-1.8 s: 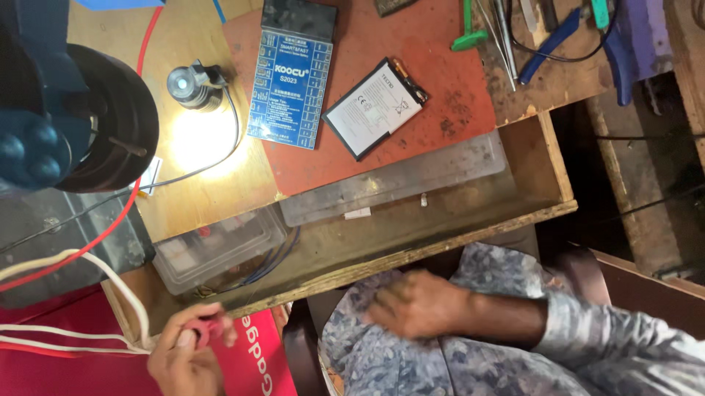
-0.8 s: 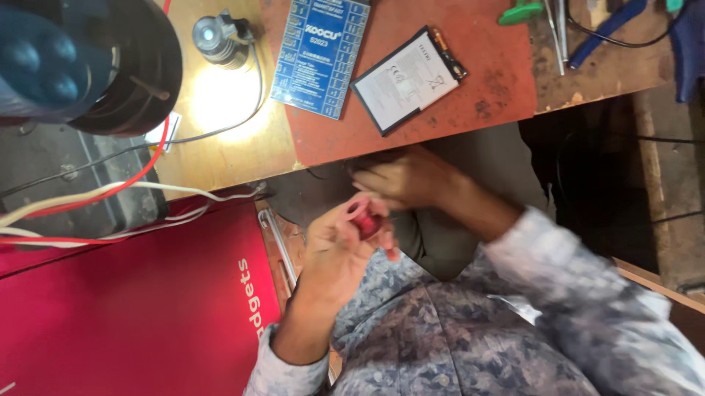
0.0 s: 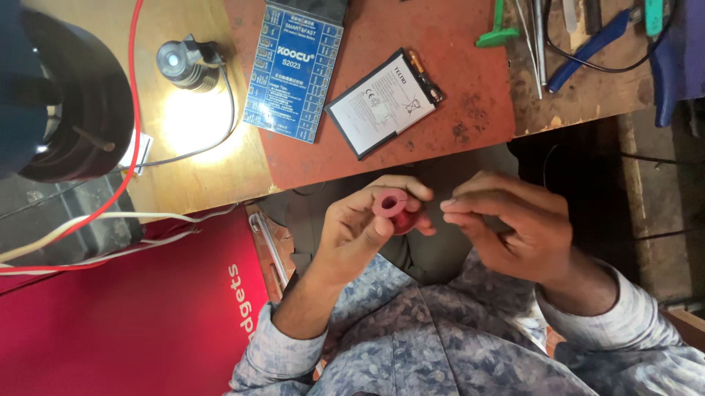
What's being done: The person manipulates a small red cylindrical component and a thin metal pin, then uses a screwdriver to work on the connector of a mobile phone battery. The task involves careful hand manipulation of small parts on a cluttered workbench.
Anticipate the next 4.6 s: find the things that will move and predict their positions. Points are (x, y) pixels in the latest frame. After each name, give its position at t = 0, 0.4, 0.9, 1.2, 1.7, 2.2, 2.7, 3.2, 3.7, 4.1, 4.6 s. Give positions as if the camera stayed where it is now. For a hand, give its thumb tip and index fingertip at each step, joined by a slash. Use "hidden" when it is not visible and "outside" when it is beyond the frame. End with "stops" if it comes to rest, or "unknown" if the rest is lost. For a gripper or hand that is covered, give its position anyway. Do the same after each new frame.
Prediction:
thin metal blade: hidden hidden hidden hidden hidden hidden (482, 149) (466, 149) (463, 153) (462, 152) (467, 141)
left hand: (383, 220)/(412, 203) (444, 211)/(437, 216) (447, 135)/(443, 129) (437, 127)/(432, 114) (439, 130)/(431, 121) (453, 167)/(450, 142) (448, 185)/(451, 145) (446, 185)/(452, 157) (454, 171)/(453, 155) (458, 182)/(462, 160) (450, 174)/(455, 159)
right hand: (449, 213)/(450, 201) (440, 196)/(445, 185) unknown

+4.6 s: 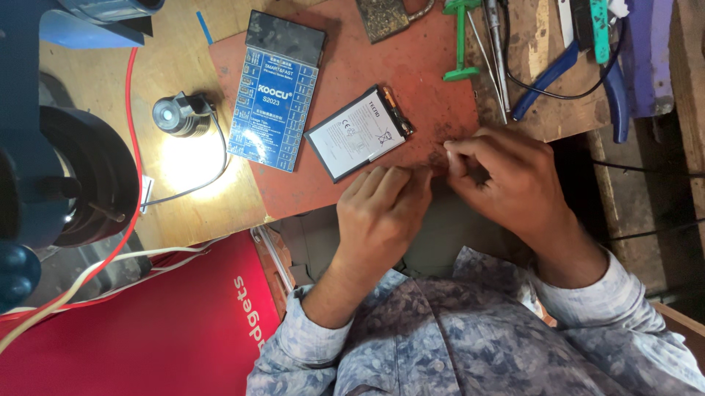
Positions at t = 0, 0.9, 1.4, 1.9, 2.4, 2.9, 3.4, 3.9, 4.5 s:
thin metal blade: (441, 145) (432, 154) (434, 153) (430, 159) (429, 159) (431, 156) (432, 158) (436, 167) (441, 180)
left hand: (424, 179)/(425, 166) (420, 180)/(415, 166) (422, 177)/(414, 170) (421, 182)/(415, 171) (423, 182)/(415, 171) (422, 181)/(415, 172) (422, 179)/(415, 172) (417, 193)/(411, 189) (414, 211)/(425, 220)
right hand: (454, 156)/(457, 146) (444, 164)/(450, 158) (442, 163)/(451, 158) (443, 166)/(450, 160) (442, 164)/(450, 160) (444, 163)/(450, 159) (442, 163)/(450, 159) (488, 154)/(495, 148) (445, 210)/(443, 193)

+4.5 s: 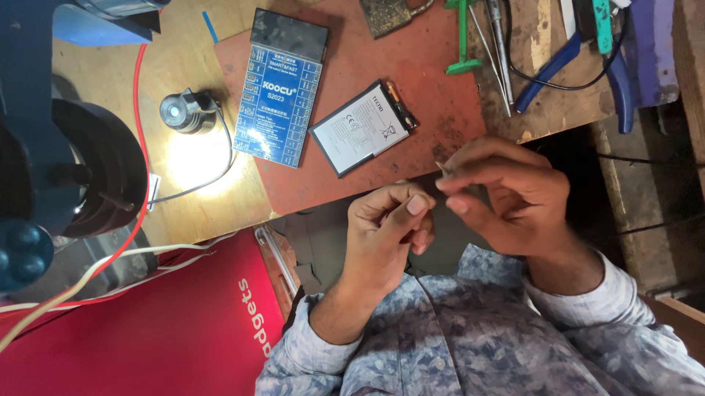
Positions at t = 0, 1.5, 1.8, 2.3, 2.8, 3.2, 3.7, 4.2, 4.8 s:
thin metal blade: (443, 168) (439, 142) (433, 142) (433, 142) (427, 141) (431, 140) (424, 142) stops
left hand: (416, 201)/(427, 209) (417, 155)/(414, 150) (421, 154)/(412, 158) (419, 152)/(409, 159) (419, 152)/(407, 159) (416, 156)/(405, 161) (417, 157)/(405, 164) (417, 156)/(405, 163) (412, 162)/(401, 167)
right hand: (448, 198)/(445, 180) (451, 144)/(454, 135) (442, 147)/(448, 139) (444, 148)/(449, 143) (436, 146)/(449, 150) (436, 146)/(448, 147) (441, 151)/(437, 134) (436, 157)/(435, 141) (437, 150)/(439, 138)

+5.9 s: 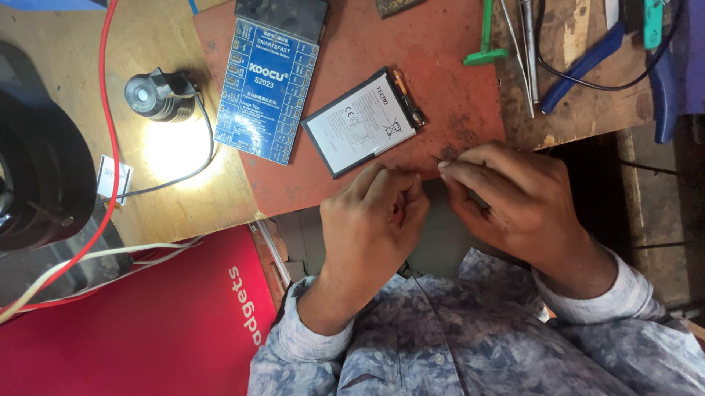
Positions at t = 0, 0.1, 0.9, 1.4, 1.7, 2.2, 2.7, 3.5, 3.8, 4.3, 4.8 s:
small red wire spool: (397, 211) (394, 214) (406, 211) (397, 216) (390, 219) hidden hidden (412, 224) (399, 235) hidden hidden
left hand: (420, 182)/(408, 189) (419, 183)/(406, 190) (425, 179)/(412, 187) (420, 183)/(407, 194) (419, 186)/(405, 195) (425, 185)/(417, 196) (422, 188)/(412, 198) (425, 190)/(413, 203) (414, 187)/(401, 211) (425, 179)/(413, 190) (407, 180)/(403, 195)
right hand: (450, 180)/(450, 166) (451, 177)/(452, 168) (449, 177)/(449, 166) (451, 179)/(453, 166) (452, 175)/(458, 165) (456, 175)/(460, 165) (451, 175)/(454, 168) (448, 175)/(453, 167) (446, 174)/(453, 167) (456, 170)/(464, 164) (458, 172)/(460, 151)

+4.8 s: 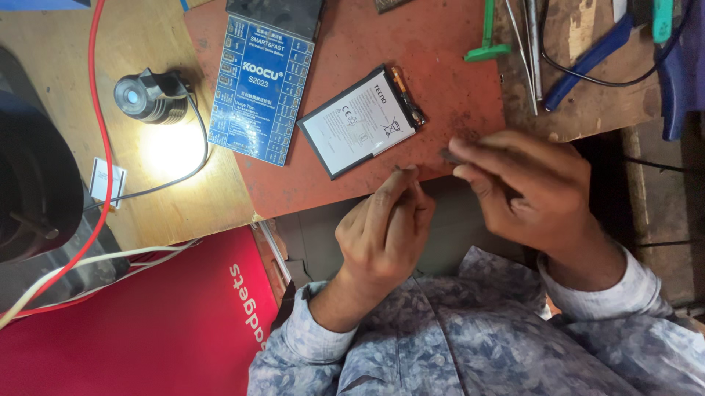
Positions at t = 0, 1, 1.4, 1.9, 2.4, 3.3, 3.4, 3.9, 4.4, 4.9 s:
small red wire spool: hidden hidden hidden hidden (417, 219) (415, 220) (417, 219) (403, 222) (390, 224) (377, 226)
thin metal blade: (451, 156) (444, 169) (442, 168) (435, 164) (433, 162) (436, 158) (437, 158) (438, 156) (438, 154) (453, 163)
left hand: (408, 175)/(403, 191) (424, 177)/(412, 186) (419, 174)/(413, 183) (423, 173)/(414, 183) (417, 179)/(409, 195) (412, 170)/(407, 185) (415, 168)/(410, 180) (424, 178)/(415, 181) (416, 176)/(410, 185) (407, 192)/(396, 198)
right hand: (460, 167)/(462, 145) (455, 178)/(463, 177) (455, 174)/(460, 172) (444, 180)/(451, 175) (447, 179)/(448, 172) (468, 171)/(475, 164) (466, 173)/(479, 170) (452, 173)/(455, 166) (448, 171)/(454, 167) (459, 164)/(469, 157)

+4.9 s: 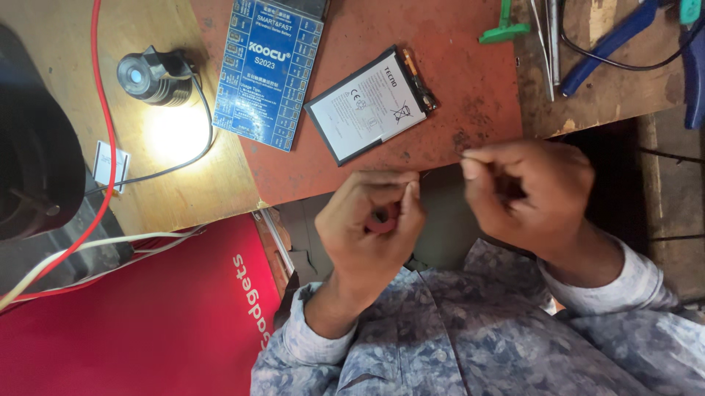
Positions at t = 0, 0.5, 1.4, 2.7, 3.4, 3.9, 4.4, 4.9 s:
small red wire spool: (381, 220) (388, 227) hidden (400, 209) (403, 196) (401, 205) (383, 216) (410, 226)
thin metal blade: (461, 157) (479, 168) (459, 185) (453, 165) (440, 162) (438, 160) (442, 157) hidden
left hand: (413, 185)/(402, 191) (428, 213)/(421, 229) (457, 202)/(456, 197) (427, 185)/(416, 184) (429, 173)/(414, 174) (424, 182)/(411, 182) (407, 184)/(398, 184) (430, 191)/(445, 196)
right hand: (468, 157)/(478, 150) (503, 176)/(486, 171) (472, 187)/(475, 193) (467, 171)/(471, 163) (454, 171)/(462, 165) (447, 175)/(458, 167) (451, 166)/(461, 163) (473, 162)/(482, 160)

